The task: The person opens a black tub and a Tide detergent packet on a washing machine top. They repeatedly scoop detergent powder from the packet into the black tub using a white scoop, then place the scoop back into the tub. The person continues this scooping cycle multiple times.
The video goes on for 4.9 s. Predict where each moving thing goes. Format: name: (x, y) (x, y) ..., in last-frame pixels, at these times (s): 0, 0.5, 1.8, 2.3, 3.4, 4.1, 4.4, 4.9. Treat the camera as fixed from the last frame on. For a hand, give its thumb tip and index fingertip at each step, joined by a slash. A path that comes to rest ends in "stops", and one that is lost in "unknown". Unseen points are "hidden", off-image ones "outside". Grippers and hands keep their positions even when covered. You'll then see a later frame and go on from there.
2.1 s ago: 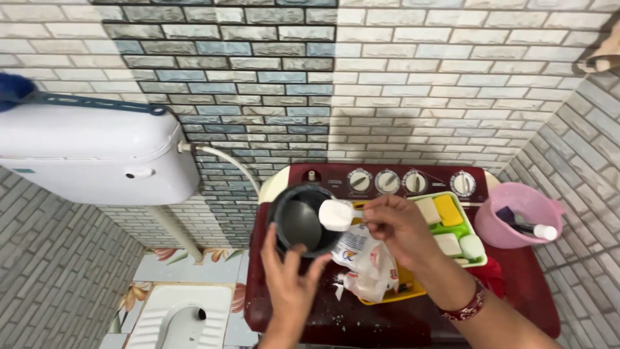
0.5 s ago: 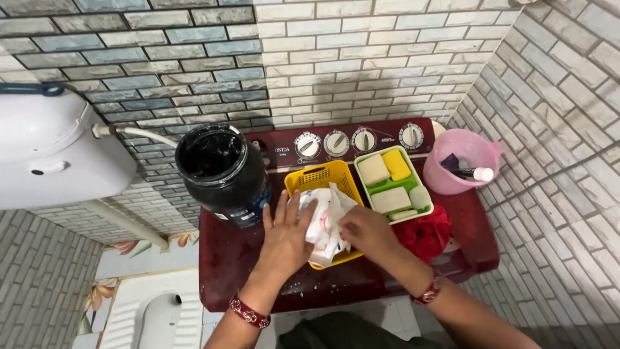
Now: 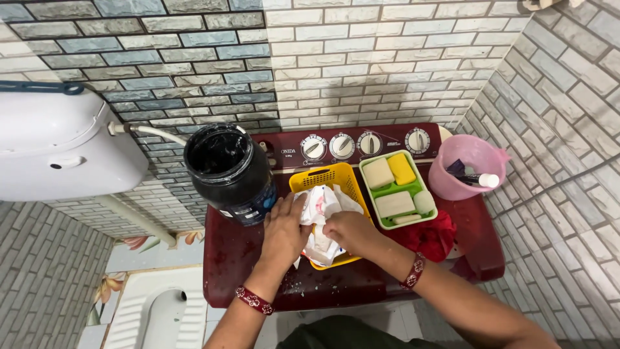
white plastic scoop: (322, 236) (322, 233) (234, 161) (217, 155) hidden (322, 240) (327, 226) (356, 199)
white detergent packet: (325, 223) (325, 224) (291, 232) (291, 232) (323, 227) (322, 230) (322, 230) (310, 226)
left hand: (309, 226)/(302, 194) (308, 225)/(301, 193) (248, 193)/(221, 181) (243, 188)/(217, 175) (304, 228)/(304, 204) (303, 227)/(303, 203) (302, 229)/(301, 204) (280, 221)/(273, 195)
right hand: (327, 235)/(329, 235) (345, 227)/(344, 225) (250, 156)/(250, 153) (244, 182)/(239, 175) (338, 239)/(333, 236) (337, 231)/(335, 229) (352, 219)/(349, 216) (385, 192)/(384, 189)

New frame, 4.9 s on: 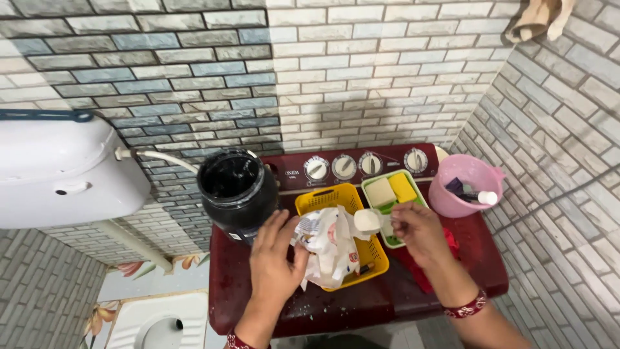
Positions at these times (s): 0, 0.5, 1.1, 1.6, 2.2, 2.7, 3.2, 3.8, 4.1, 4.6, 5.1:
white plastic scoop: (367, 220) (264, 155) (252, 157) (362, 239) (343, 252) (329, 263) (338, 244) (309, 174) (246, 155) (226, 147) (313, 172)
white detergent packet: (327, 245) (319, 247) (319, 247) (341, 249) (331, 253) (332, 252) (334, 255) (323, 250) stops
left hand: (298, 241)/(292, 215) (252, 192)/(227, 187) (252, 193)/(226, 185) (331, 253)/(327, 219) (314, 232)/(310, 230) (313, 229)/(309, 228) (313, 232)/(310, 229) (270, 211)/(250, 198) (250, 200)/(225, 190) (253, 195)/(227, 184) (266, 213)/(235, 188)
right hand: (396, 212)/(394, 210) (293, 151)/(293, 146) (275, 174)/(275, 169) (381, 242)/(383, 235) (342, 253)/(340, 253) (337, 254)/(337, 252) (358, 234)/(356, 231) (335, 160)/(333, 155) (272, 144)/(271, 142) (248, 171)/(244, 165) (338, 175)/(340, 169)

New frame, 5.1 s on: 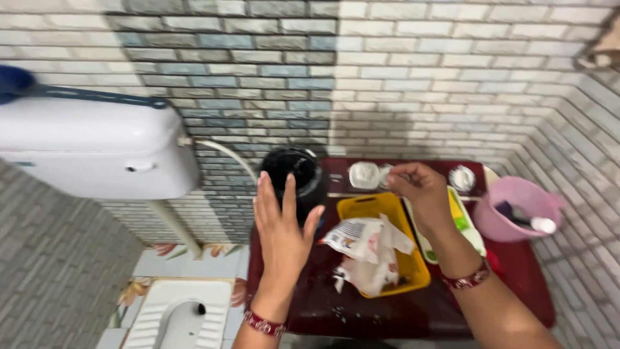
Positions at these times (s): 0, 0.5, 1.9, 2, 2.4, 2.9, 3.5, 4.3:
white plastic scoop: (364, 175) hidden (411, 250) (413, 239) (339, 170) (298, 154) (360, 161) hidden
left hand: (321, 210)/(294, 182) (359, 282)/(329, 243) (332, 241)/(313, 218) (312, 219)/(291, 200) (312, 205)/(285, 195) (313, 199)/(287, 189) (312, 212)/(281, 192) (357, 259)/(350, 226)
right hand: (390, 181)/(391, 175) (386, 264)/(385, 262) (435, 238)/(434, 232) (438, 228)/(439, 220) (368, 156)/(373, 143) (306, 154)/(308, 146) (388, 165)/(390, 156) (377, 248)/(378, 248)

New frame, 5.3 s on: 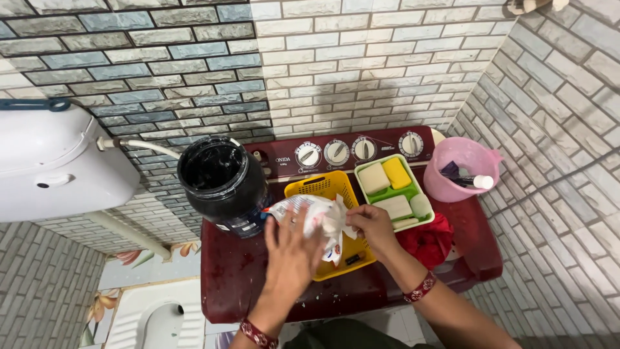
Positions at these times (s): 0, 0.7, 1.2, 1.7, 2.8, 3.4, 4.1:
white plastic scoop: (334, 219) (287, 169) (218, 123) (236, 131) hidden (322, 208) (271, 199)
white detergent packet: (316, 222) (310, 229) (310, 229) (310, 229) (310, 233) (308, 229) (287, 239)
left hand: (323, 245)/(319, 227) (250, 205)/(204, 185) (245, 186)/(176, 162) (244, 187)/(176, 162) (301, 223)/(298, 212) (298, 226)/(295, 212) (227, 218)/(220, 198)
right hand: (351, 219)/(349, 218) (315, 159)/(315, 155) (235, 142)/(235, 136) (264, 145)/(262, 139) (322, 222)/(321, 222) (324, 225)/(317, 219) (300, 210)/(298, 205)

